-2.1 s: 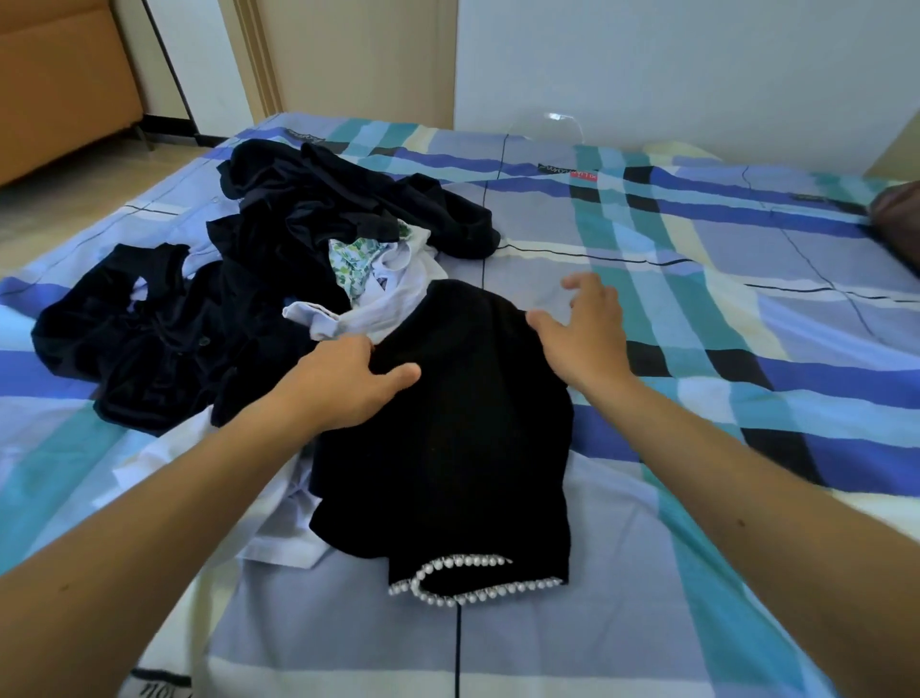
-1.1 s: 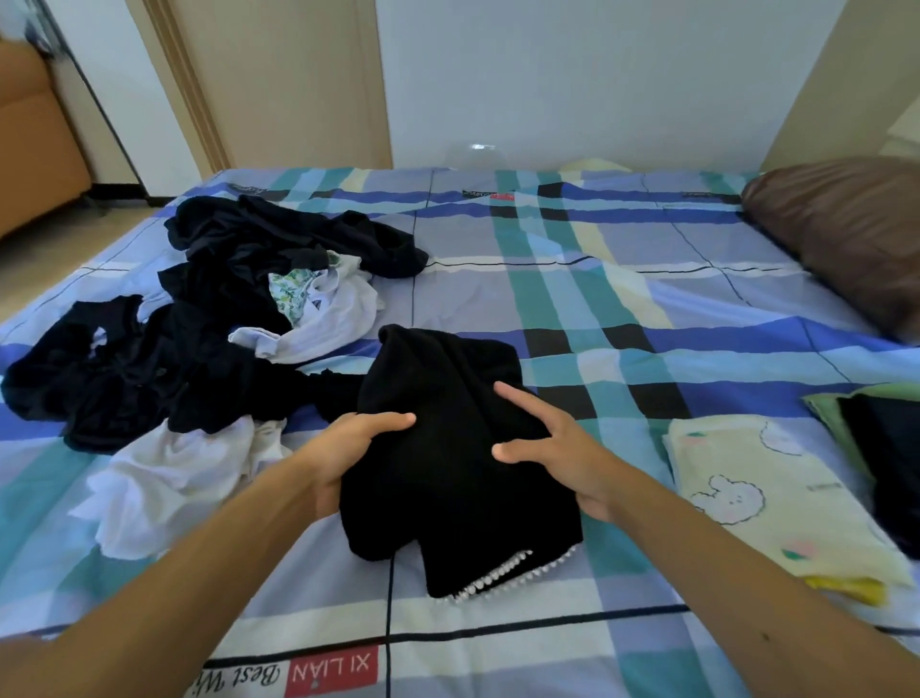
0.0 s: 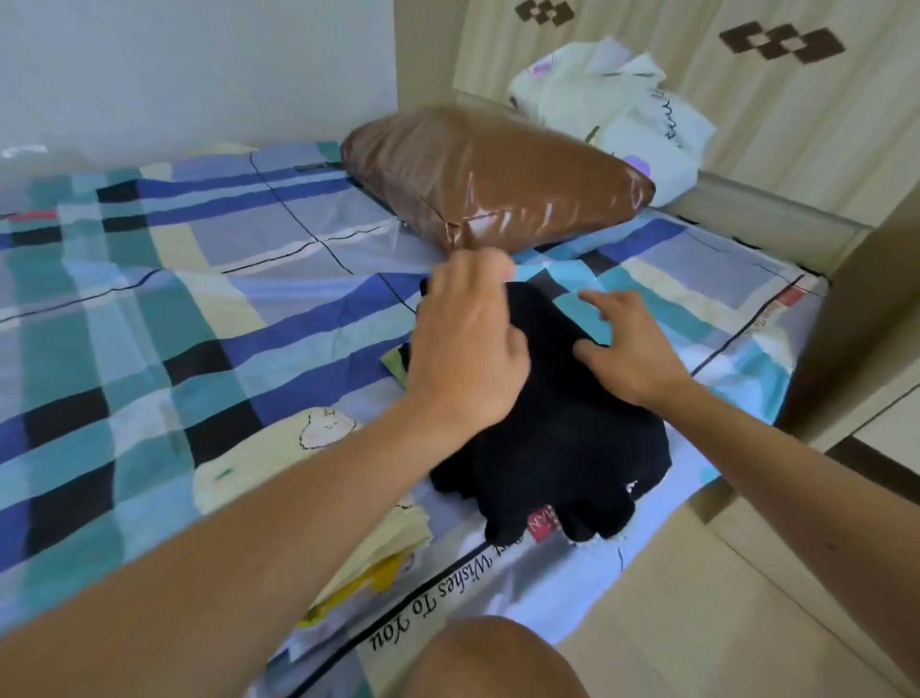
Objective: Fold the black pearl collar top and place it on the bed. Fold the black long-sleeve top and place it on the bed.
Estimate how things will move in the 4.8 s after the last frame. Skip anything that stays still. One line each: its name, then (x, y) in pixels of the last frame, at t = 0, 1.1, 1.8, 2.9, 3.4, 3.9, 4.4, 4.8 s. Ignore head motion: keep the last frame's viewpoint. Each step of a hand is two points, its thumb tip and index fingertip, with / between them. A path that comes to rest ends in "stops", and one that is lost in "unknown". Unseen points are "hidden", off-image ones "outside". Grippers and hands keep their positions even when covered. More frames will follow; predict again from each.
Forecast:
black pearl collar top: (558, 425) (287, 410) stops
left hand: (502, 327)/(507, 276) (144, 353)/(119, 294) outside outside outside outside outside outside
right hand: (574, 349)/(580, 299) (219, 289)/(232, 238) outside outside outside outside outside outside

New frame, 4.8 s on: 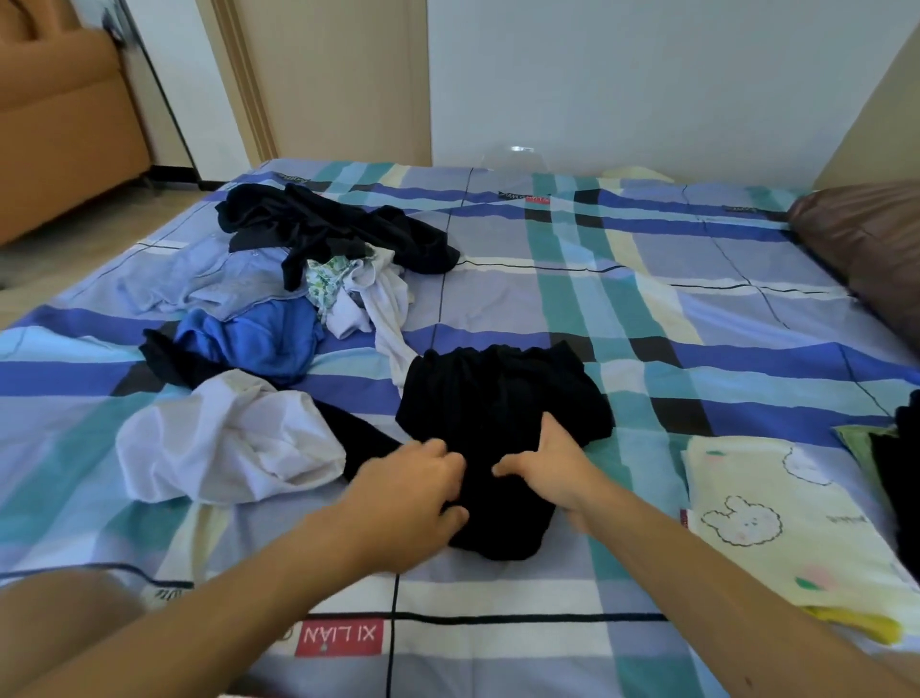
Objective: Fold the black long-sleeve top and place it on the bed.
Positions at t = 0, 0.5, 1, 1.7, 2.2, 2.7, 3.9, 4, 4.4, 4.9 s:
black long-sleeve top: (496, 425) (523, 348) (532, 105) outside (405, 41) (458, 198) outside outside (548, 385) (494, 453)
white T-shirt: (227, 439) (161, 407) (92, 397) (92, 397) (92, 397) (92, 397) (92, 397) (92, 397) (92, 397) hidden
left hand: (471, 502)/(452, 487) (233, 339)/(223, 313) outside outside outside outside unknown
right hand: (492, 469)/(510, 430) (554, 268)/(528, 251) outside outside outside outside unknown

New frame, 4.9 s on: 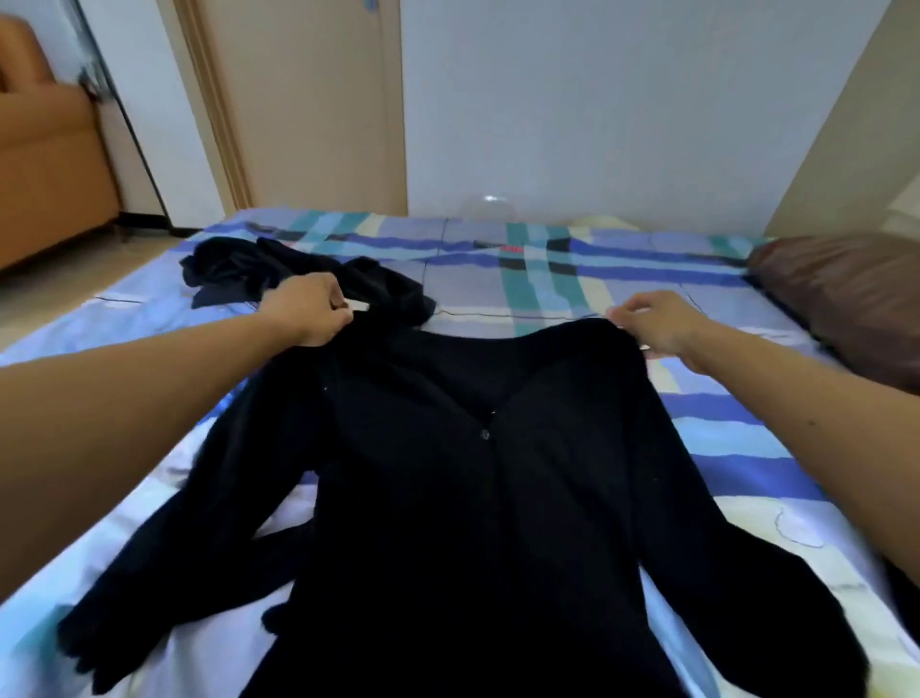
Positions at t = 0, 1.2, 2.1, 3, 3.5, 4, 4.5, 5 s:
black long-sleeve top: (474, 525) (465, 603) (499, 576) (506, 601) (498, 593) (497, 595) stops
left hand: (351, 312)/(338, 308) (694, 466)/(676, 475) (699, 365)/(688, 386) (715, 430)/(711, 444) (719, 416)/(714, 419) (665, 353)/(667, 383) (374, 459)/(380, 513) (258, 494)/(233, 460)
right hand: (602, 314)/(611, 328) (828, 590)/(764, 566) outside outside outside outside/(906, 309) (403, 518)/(410, 461) (377, 534)/(380, 498)

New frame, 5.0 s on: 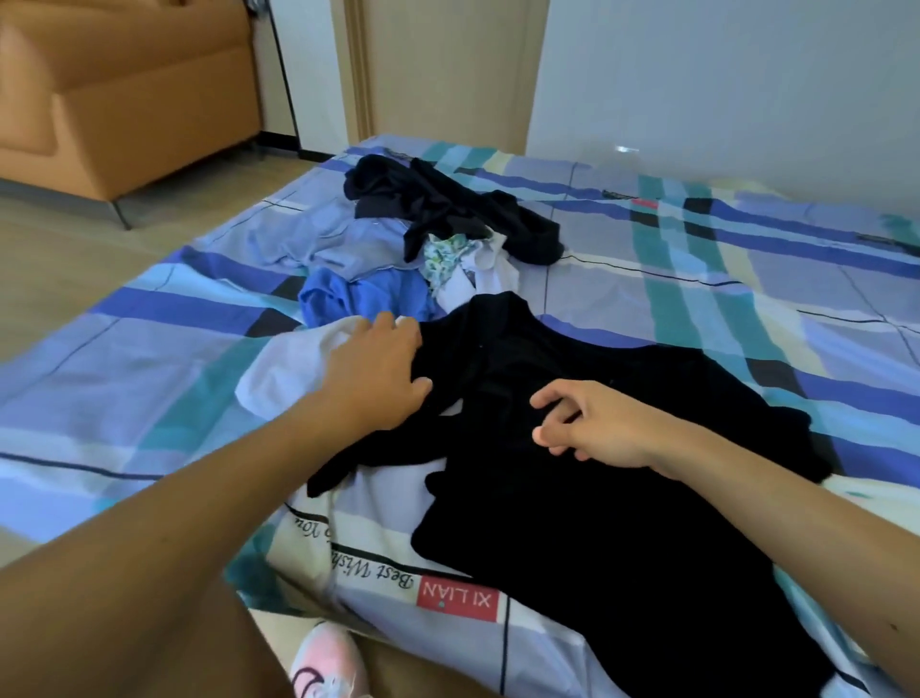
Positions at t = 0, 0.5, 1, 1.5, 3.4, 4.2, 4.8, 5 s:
black long-sleeve top: (604, 511) (602, 465) (615, 460) (620, 468) (598, 493) (576, 495) (579, 488) (589, 462)
left hand: (431, 379)/(411, 348) (377, 347)/(387, 356) (368, 353)/(364, 340) (364, 372)/(363, 371) (488, 121)/(501, 160) (530, 363)/(517, 326) (532, 323)/(526, 310) (550, 288)/(548, 281)
right hand: (530, 433)/(528, 406) (395, 406)/(404, 409) (405, 336)/(429, 344) (421, 296)/(433, 273) (460, 224)/(450, 218) (712, 417)/(733, 378) (700, 368)/(708, 361) (731, 342)/(730, 330)

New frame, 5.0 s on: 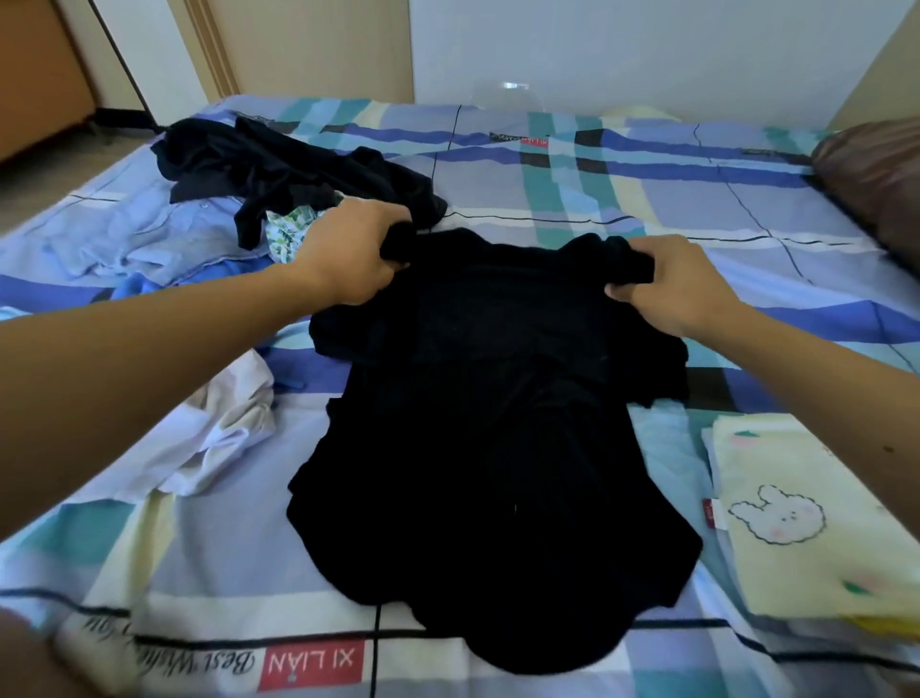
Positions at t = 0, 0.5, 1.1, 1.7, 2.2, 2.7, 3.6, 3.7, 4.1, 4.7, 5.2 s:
black long-sleeve top: (496, 439) (480, 561) (482, 511) (498, 523) (355, 556) (330, 510) (400, 508) (407, 506) (552, 492) outside outside
left hand: (402, 259)/(396, 251) (293, 614)/(267, 586) (357, 367)/(330, 383) (510, 527)/(505, 455) (365, 406)/(356, 422) (300, 402)/(288, 361) (375, 419)/(344, 432) (393, 454)/(369, 463) (519, 436)/(493, 386) outside outside
right hand: (610, 289)/(609, 275) (683, 626)/(686, 590) (617, 417)/(625, 425) (624, 466)/(602, 429) (384, 345)/(417, 294) (473, 466)/(500, 415) (494, 451)/(494, 423) (487, 455)/(517, 406) (603, 440)/(605, 335) outside outside

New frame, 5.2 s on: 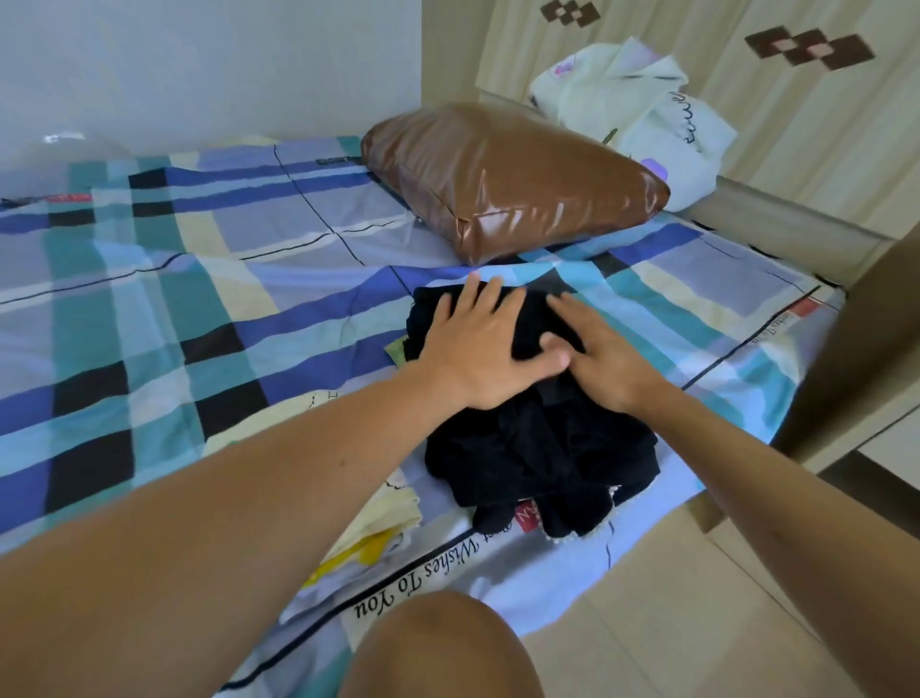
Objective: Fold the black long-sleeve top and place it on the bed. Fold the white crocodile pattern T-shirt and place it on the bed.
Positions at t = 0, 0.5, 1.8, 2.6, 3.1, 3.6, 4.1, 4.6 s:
black long-sleeve top: (539, 410) (531, 401) hidden hidden hidden outside stops
left hand: (562, 352)/(520, 288) (482, 351)/(457, 305) outside outside outside outside outside outside
right hand: (545, 336)/(549, 297) (520, 323)/(532, 279) outside outside outside outside outside outside

